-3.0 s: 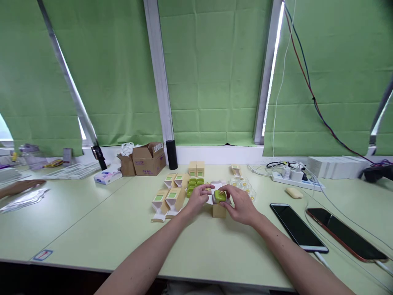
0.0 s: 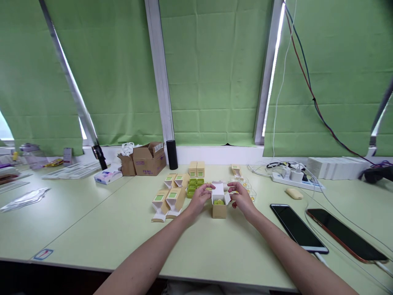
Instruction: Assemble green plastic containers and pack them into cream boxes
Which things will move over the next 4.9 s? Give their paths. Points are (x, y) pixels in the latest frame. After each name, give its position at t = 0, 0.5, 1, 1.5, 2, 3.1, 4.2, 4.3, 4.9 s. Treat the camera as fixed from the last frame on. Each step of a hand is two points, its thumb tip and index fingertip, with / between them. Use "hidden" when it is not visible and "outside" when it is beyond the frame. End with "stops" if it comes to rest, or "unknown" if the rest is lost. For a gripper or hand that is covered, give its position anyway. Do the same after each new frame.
right hand: (233, 199)/(228, 187) (232, 198)/(229, 186) (230, 198)/(228, 186) (225, 196)/(226, 186) (221, 197)/(225, 188) (227, 194)/(225, 189) (224, 202)/(227, 204) stops

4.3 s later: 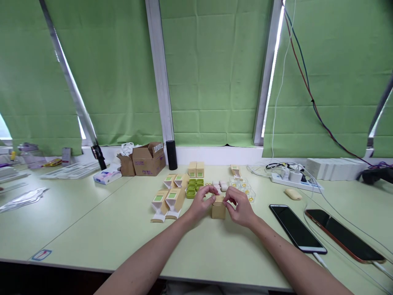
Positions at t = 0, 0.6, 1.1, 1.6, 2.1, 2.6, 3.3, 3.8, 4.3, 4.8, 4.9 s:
cream cardboard box: (219, 209) (218, 209) (218, 209) (218, 208) (218, 209) (217, 207) (217, 206) (218, 205) (222, 203) (216, 179) (214, 173)
left hand: (218, 197)/(218, 195) (217, 198)/(218, 195) (219, 205)/(219, 195) (216, 202)/(218, 195) (215, 205)/(218, 195) (212, 193)/(214, 192) (209, 191)/(210, 192) (212, 194)/(213, 192) (219, 210)/(228, 195) (213, 180)/(220, 171) (211, 173)/(218, 165)
right hand: (224, 203)/(227, 206) (225, 203)/(228, 206) (226, 204)/(228, 206) (226, 205)/(228, 207) (227, 207)/(227, 209) (227, 203)/(225, 196) (230, 201)/(224, 190) (233, 212)/(229, 210) stops

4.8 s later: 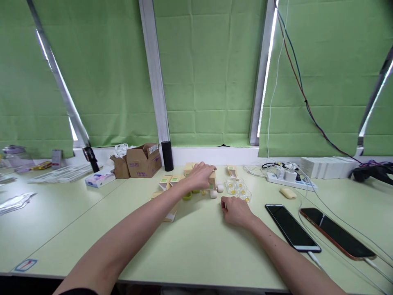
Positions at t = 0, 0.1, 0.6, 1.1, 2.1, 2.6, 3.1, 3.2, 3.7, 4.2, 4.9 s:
cream cardboard box: (211, 180) (210, 174) (207, 174) (206, 172) (204, 168) stops
green plastic container shell: (187, 197) (187, 197) (187, 197) (187, 197) (187, 197) (187, 197) (187, 197) (187, 197) (187, 197) (187, 196) (195, 199)
left hand: (209, 181)/(216, 172) (207, 174)/(214, 166) (206, 174)/(209, 169) (208, 179)/(210, 173) (212, 180)/(210, 171) unknown
right hand: (228, 211)/(225, 210) (227, 210)/(225, 210) (226, 209)/(225, 209) (224, 210)/(225, 209) (223, 210)/(224, 209) (224, 210)/(224, 209) (224, 210)/(224, 209) (223, 210)/(224, 209) (221, 208)/(221, 209) (221, 207)/(220, 209) (221, 207)/(218, 206)

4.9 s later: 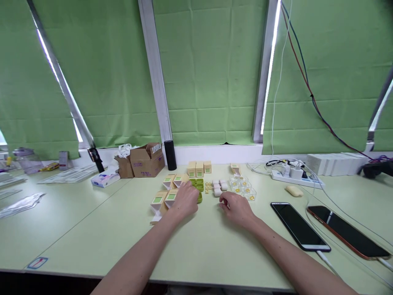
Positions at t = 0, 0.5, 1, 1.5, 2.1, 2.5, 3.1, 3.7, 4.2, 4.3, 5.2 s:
green plastic container shell: (199, 197) (217, 199) (218, 191) (219, 191) (217, 191) (218, 192) (219, 191) (218, 196) (203, 183) (200, 180) (204, 184)
left hand: (190, 201)/(194, 204) (210, 206)/(212, 209) (209, 196)/(213, 186) (211, 195)/(216, 187) (213, 195)/(214, 191) (211, 192)/(212, 197) (211, 196)/(212, 201) (216, 200)/(220, 189) (204, 189)/(200, 178) (202, 187)/(198, 176) (204, 190)/(202, 179)
right hand: (225, 205)/(222, 204) (220, 207)/(216, 194) (223, 197)/(223, 183) (224, 196)/(224, 183) (221, 199)/(220, 183) (221, 199)/(218, 186) (221, 196)/(219, 189) (219, 195)/(217, 193) (221, 200)/(215, 199) (220, 202)/(212, 198) (213, 205)/(209, 209)

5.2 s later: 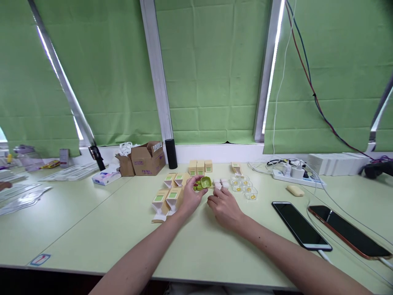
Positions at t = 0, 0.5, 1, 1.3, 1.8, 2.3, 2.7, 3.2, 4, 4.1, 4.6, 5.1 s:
green plastic container shell: (206, 183) (210, 186) (213, 190) (213, 189) (214, 190) (215, 192) (216, 193) (216, 195) (215, 191) stops
left hand: (206, 189)/(204, 178) (209, 194)/(208, 181) (212, 196)/(212, 184) (212, 196)/(212, 184) (213, 197)/(213, 185) (215, 199)/(216, 186) (215, 200)/(219, 187) (216, 201)/(220, 188) (214, 197)/(218, 184) (214, 197)/(218, 183) (213, 193)/(214, 185) (214, 189)/(213, 190)
right hand: (214, 204)/(210, 208) (221, 189)/(217, 189) (228, 181)/(230, 190) (224, 185)/(226, 186) (221, 190)/(222, 187) (223, 192)/(218, 191) (223, 192)/(219, 194) (222, 193)/(220, 196) (224, 195)/(219, 190) (224, 196)/(219, 186) (224, 194)/(219, 182) (224, 195)/(218, 185)

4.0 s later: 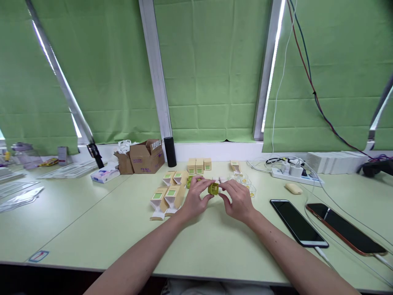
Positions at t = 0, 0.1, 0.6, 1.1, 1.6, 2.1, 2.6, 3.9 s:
left hand: (212, 195)/(216, 182) (213, 194)/(216, 181) (211, 191)/(212, 182) (213, 187)/(212, 188) (212, 188)/(212, 191) stops
right hand: (222, 193)/(218, 188) (222, 194)/(217, 184) (222, 191)/(218, 180) (222, 193)/(217, 183) stops

